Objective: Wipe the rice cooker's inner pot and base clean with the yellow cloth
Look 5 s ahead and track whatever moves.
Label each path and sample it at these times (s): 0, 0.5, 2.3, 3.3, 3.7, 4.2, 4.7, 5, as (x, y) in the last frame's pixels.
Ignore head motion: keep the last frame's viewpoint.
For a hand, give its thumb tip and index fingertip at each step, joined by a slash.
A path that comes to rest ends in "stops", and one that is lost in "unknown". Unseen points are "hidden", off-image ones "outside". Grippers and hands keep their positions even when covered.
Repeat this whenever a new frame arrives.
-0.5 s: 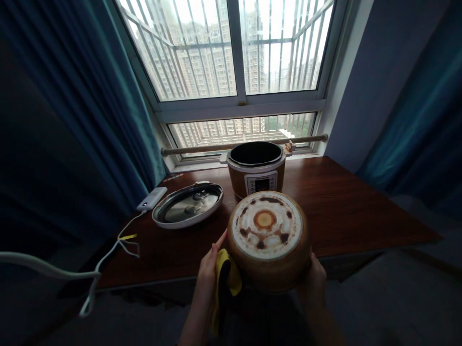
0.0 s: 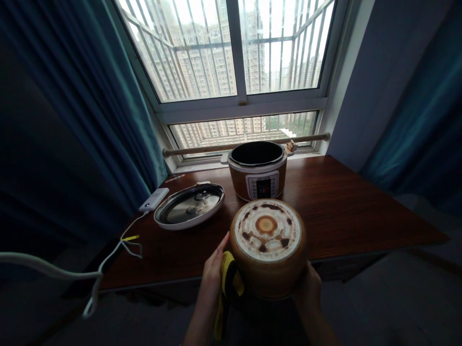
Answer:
golden inner pot: (268, 248) (271, 245) (273, 240) stops
yellow cloth with black trim: (230, 284) (235, 280) hidden (297, 226) (288, 235) (282, 241) (298, 225) (296, 220)
left hand: (223, 243)/(229, 234) (229, 243)/(234, 233) (235, 285)/(238, 266) (259, 266)/(261, 245) stops

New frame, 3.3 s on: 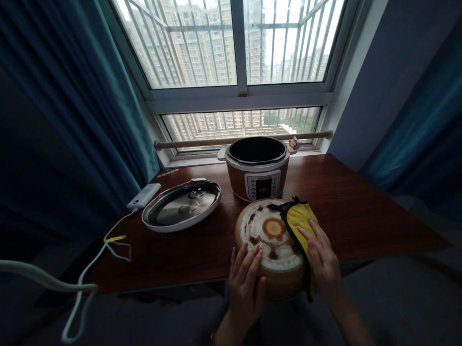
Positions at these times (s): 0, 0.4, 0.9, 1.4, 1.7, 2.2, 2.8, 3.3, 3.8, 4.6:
yellow cloth with black trim: (302, 234) (292, 244) (284, 250) (302, 232) (300, 226) (306, 215) (283, 214) (281, 253) (301, 232) hidden
right hand: (311, 244)/(299, 229) (288, 274)/(280, 250) (282, 287)/(272, 267) (317, 254)/(305, 240) (312, 236)/(300, 227) (286, 202)/(277, 203) (285, 229)/(275, 225) (272, 288)/(265, 267) (308, 265)/(301, 246) (283, 196)/(277, 202)

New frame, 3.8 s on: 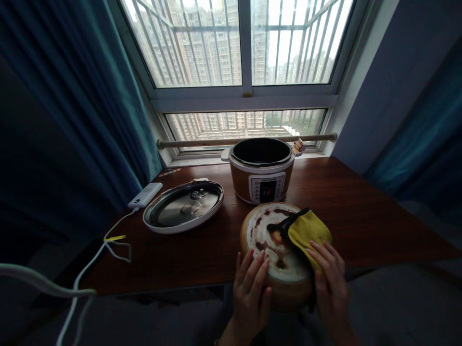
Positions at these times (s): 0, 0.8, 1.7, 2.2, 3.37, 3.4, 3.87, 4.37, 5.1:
yellow cloth with black trim: (308, 237) hidden (290, 249) (301, 242) (271, 264) (270, 263) (266, 250) (255, 228) (236, 234)
left hand: (265, 286)/(268, 263) (265, 285)/(268, 262) (266, 285)/(268, 263) (265, 283)/(268, 261) (262, 272)/(256, 244) (270, 274)/(263, 245) (287, 286)/(291, 260) (245, 237)/(257, 230) (254, 206)/(262, 207)
right hand: (317, 272)/(308, 252) (288, 199)/(282, 205) (286, 279)/(277, 255) (311, 272)/(302, 252) (323, 259)/(317, 237) (327, 253)/(323, 233) (322, 240)/(316, 226) stops

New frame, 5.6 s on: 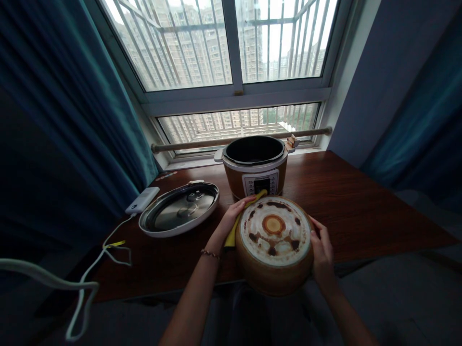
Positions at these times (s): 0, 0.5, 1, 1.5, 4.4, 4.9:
yellow cloth with black trim: (238, 223) (249, 212) (287, 261) (243, 256) hidden (287, 255)
left hand: (246, 203)/(255, 199) (248, 212)/(256, 205) (311, 299)/(322, 272) (254, 289)/(247, 267) (246, 281)/(246, 263) (249, 244)/(236, 226)

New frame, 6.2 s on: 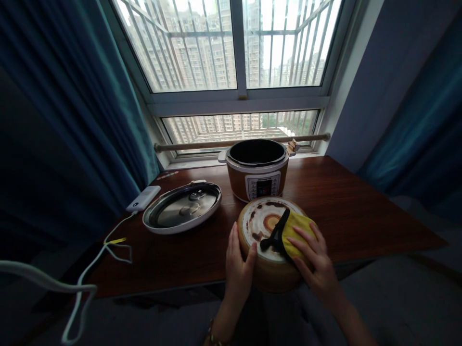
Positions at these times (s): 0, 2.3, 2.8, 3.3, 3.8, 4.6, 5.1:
yellow cloth with black trim: (293, 236) hidden (288, 263) (293, 292) (325, 245) (310, 223) (305, 227)

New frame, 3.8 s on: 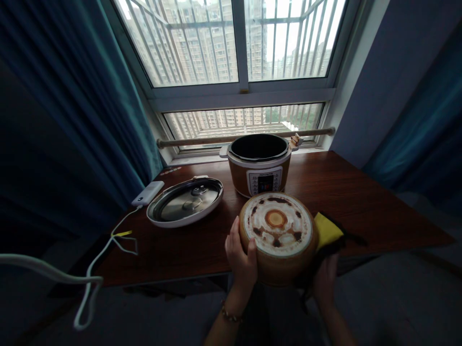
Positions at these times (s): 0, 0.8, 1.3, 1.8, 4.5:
yellow cloth with black trim: (326, 240) (312, 218) (306, 223) (272, 265) hidden
right hand: (317, 256)/(312, 241) (309, 209)/(300, 208) (323, 229)/(315, 214) (268, 290)/(262, 271) (311, 225)/(308, 212)

